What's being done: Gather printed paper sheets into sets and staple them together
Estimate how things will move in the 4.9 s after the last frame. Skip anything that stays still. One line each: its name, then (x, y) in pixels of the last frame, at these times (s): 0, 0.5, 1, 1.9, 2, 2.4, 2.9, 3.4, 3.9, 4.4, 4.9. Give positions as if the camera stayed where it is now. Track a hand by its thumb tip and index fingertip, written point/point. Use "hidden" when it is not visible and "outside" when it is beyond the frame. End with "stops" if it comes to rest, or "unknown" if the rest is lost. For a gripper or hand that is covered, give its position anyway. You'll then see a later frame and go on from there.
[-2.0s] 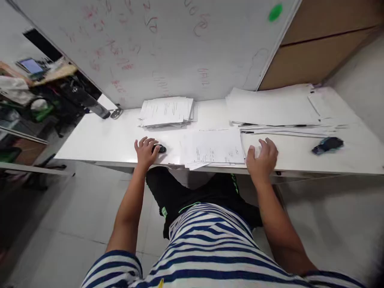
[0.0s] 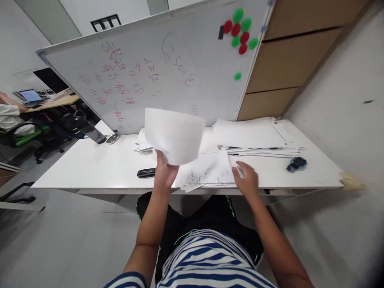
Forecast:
set of white paper sheets: (174, 136) (196, 165) (244, 154) (250, 154) (252, 155) (250, 154) (244, 159) (251, 156) (262, 152) (205, 163) (203, 164)
stapled set of printed sheets: (207, 169) (200, 170) (192, 171) (191, 173) (192, 173) (192, 175) (189, 176) (190, 166) (201, 168) (199, 188) (199, 188)
left hand: (157, 147)/(168, 137) (173, 168)/(179, 161) (197, 199)/(194, 179) (193, 190)/(197, 184) (192, 189)/(196, 184) (189, 188)/(194, 184) (204, 198)/(198, 181) (191, 169)/(190, 165) (233, 176)/(221, 168) (185, 169)/(189, 163) (192, 175)/(192, 177)
right hand: (234, 167)/(236, 163) (220, 168)/(212, 163) (252, 167)/(255, 163) (259, 166)/(263, 164) (260, 166)/(263, 164) (258, 166)/(260, 164) (255, 168)/(255, 164) (259, 167)/(261, 163) (272, 167)/(273, 162) (224, 166)/(222, 163) (214, 167)/(215, 167)

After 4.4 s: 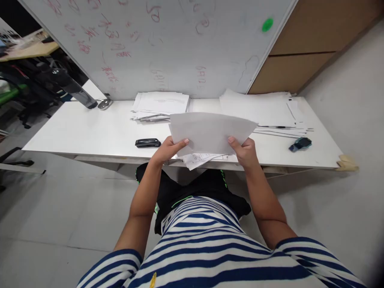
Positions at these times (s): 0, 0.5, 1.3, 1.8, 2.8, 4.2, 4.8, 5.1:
black stapler: (148, 143) (148, 143) (154, 145) (154, 147) (154, 148) (156, 143) stops
set of white paper sheets: (210, 133) (206, 136) (186, 148) (178, 150) (180, 142) (204, 141) (203, 146) (201, 145)
left hand: (187, 138)/(191, 134) (192, 146)/(191, 149) (158, 147)/(156, 140) (161, 151)/(159, 142) (152, 139)/(155, 140) (170, 145)/(167, 140) (193, 163)/(198, 151) (205, 166)/(206, 150)
right hand: (229, 137)/(227, 135) (216, 140)/(217, 140) (197, 149)/(199, 149) (187, 153)/(189, 146) (196, 137)/(195, 138) (221, 139)/(226, 131) (226, 150)/(228, 142) (221, 139)/(222, 131)

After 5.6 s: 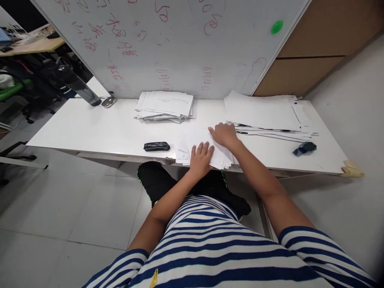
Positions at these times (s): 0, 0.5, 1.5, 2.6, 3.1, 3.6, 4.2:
printed forms with dark header stripe: hidden hidden (165, 102) (163, 100) (168, 99) (171, 100) (177, 105)
left hand: (214, 165)/(213, 147) (211, 164)/(217, 152) (204, 148)/(203, 139) (178, 107)/(175, 108) (169, 108)/(172, 103) unknown
right hand: (210, 128)/(215, 130) (186, 127)/(187, 125) (232, 137)/(230, 130) (232, 140)/(231, 136) (231, 140)/(229, 136) (231, 140)/(230, 136) (225, 144)/(225, 142)

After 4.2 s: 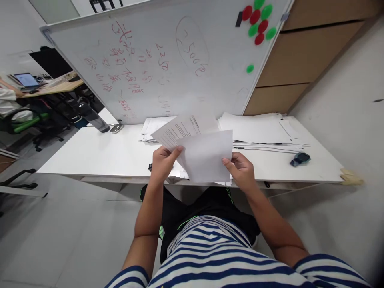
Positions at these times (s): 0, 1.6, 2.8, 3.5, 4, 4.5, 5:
black stapler: (151, 167) (151, 167) (151, 167) (151, 167) (151, 167) (151, 167) (163, 167)
printed forms with dark header stripe: (180, 130) (154, 179) (211, 142) (204, 144) (204, 143) (208, 154) (205, 173)
single blank white sheet: (207, 156) (167, 124) (165, 130) stops
left hand: (182, 146)/(179, 146) (143, 190)/(148, 190) (201, 147)/(194, 139) (202, 148)/(200, 142) (200, 149)/(198, 147) (194, 159)/(194, 154) (164, 167)/(161, 162)
right hand: (224, 160)/(224, 158) (170, 119)/(177, 112) (226, 143)/(231, 146) (212, 148)/(211, 146) (214, 152)/(212, 149) (222, 166)/(222, 161) (220, 176)/(220, 173)

